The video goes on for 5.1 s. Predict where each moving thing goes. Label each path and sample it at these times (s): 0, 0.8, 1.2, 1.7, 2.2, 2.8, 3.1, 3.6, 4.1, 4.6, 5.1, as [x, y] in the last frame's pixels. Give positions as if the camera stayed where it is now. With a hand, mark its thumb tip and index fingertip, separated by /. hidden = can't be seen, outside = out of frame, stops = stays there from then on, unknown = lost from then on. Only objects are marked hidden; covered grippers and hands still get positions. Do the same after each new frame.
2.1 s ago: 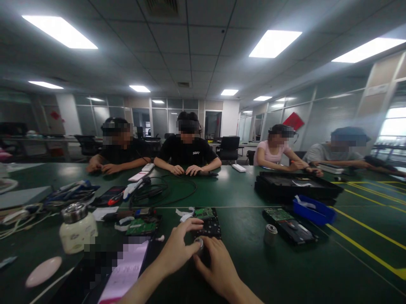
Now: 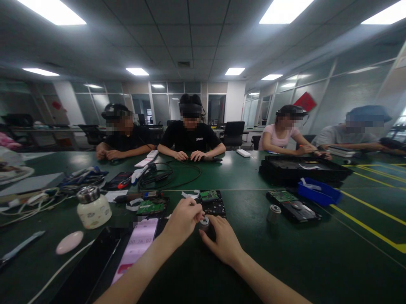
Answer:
left hand: [198, 213]/[201, 218] [204, 223]/[209, 203] [214, 226]/[210, 203] [205, 218]/[207, 201] [203, 215]/[205, 200] [173, 245]/[187, 242] [169, 252]/[186, 242] [196, 217]/[203, 218] [201, 218]/[210, 220] [205, 220]/[211, 218] [205, 216]/[212, 213]

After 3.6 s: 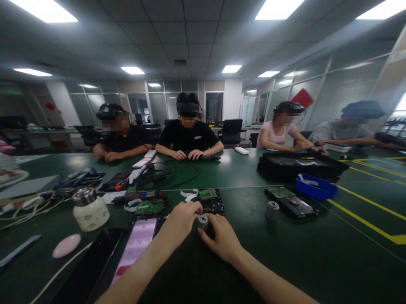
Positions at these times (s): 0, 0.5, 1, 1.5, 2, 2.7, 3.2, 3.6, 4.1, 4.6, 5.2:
left hand: [195, 215]/[202, 217] [201, 217]/[209, 219] [204, 219]/[210, 216] [204, 214]/[211, 211] [204, 219]/[205, 218] [205, 218]/[207, 210] [202, 214]/[204, 209] [172, 252]/[186, 248] [168, 257]/[179, 246] [190, 225]/[193, 223] [205, 218]/[208, 218]

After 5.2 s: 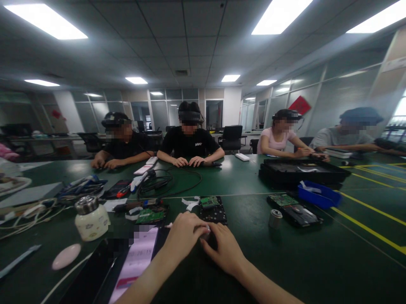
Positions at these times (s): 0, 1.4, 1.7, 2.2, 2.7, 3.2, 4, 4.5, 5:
left hand: [207, 227]/[210, 228] [196, 221]/[202, 209] [196, 214]/[198, 203] [195, 222]/[196, 213] [168, 266]/[180, 254] [178, 249]/[182, 247] [206, 226]/[209, 223] [206, 227]/[207, 209] [207, 227]/[208, 213]

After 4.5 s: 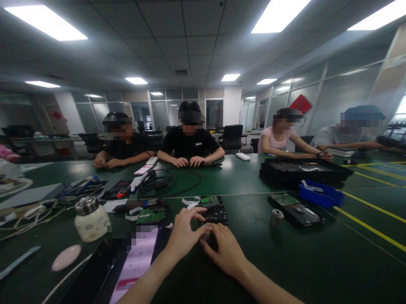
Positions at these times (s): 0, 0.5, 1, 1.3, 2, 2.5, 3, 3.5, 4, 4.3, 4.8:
left hand: [207, 227]/[207, 209] [207, 228]/[208, 214] [206, 227]/[209, 215] [208, 228]/[209, 216] [167, 266]/[181, 258] [167, 271]/[176, 254] [196, 226]/[204, 233] [203, 225]/[205, 221] [206, 226]/[206, 218] [202, 230]/[209, 216] [203, 229]/[211, 219]

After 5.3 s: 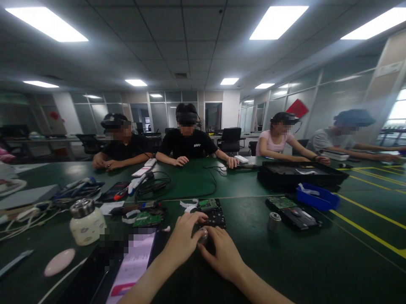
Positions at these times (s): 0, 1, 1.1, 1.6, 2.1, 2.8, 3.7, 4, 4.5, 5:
left hand: [201, 231]/[208, 219] [162, 269]/[176, 265] [160, 273]/[174, 265] [167, 265]/[175, 256] [192, 230]/[198, 236] [205, 234]/[201, 230] [203, 233]/[204, 217] [203, 232]/[206, 216] [201, 227]/[199, 218] [169, 263]/[176, 256]

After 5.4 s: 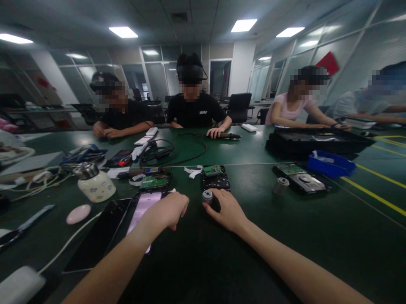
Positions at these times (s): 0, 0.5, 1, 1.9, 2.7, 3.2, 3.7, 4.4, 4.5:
left hand: [169, 228]/[183, 218] [175, 225]/[184, 218] [204, 191]/[212, 192] [199, 185]/[202, 175] [213, 192]/[211, 180] [175, 233]/[183, 234] [182, 231]/[187, 228] [207, 193]/[206, 191] [208, 192]/[206, 189]

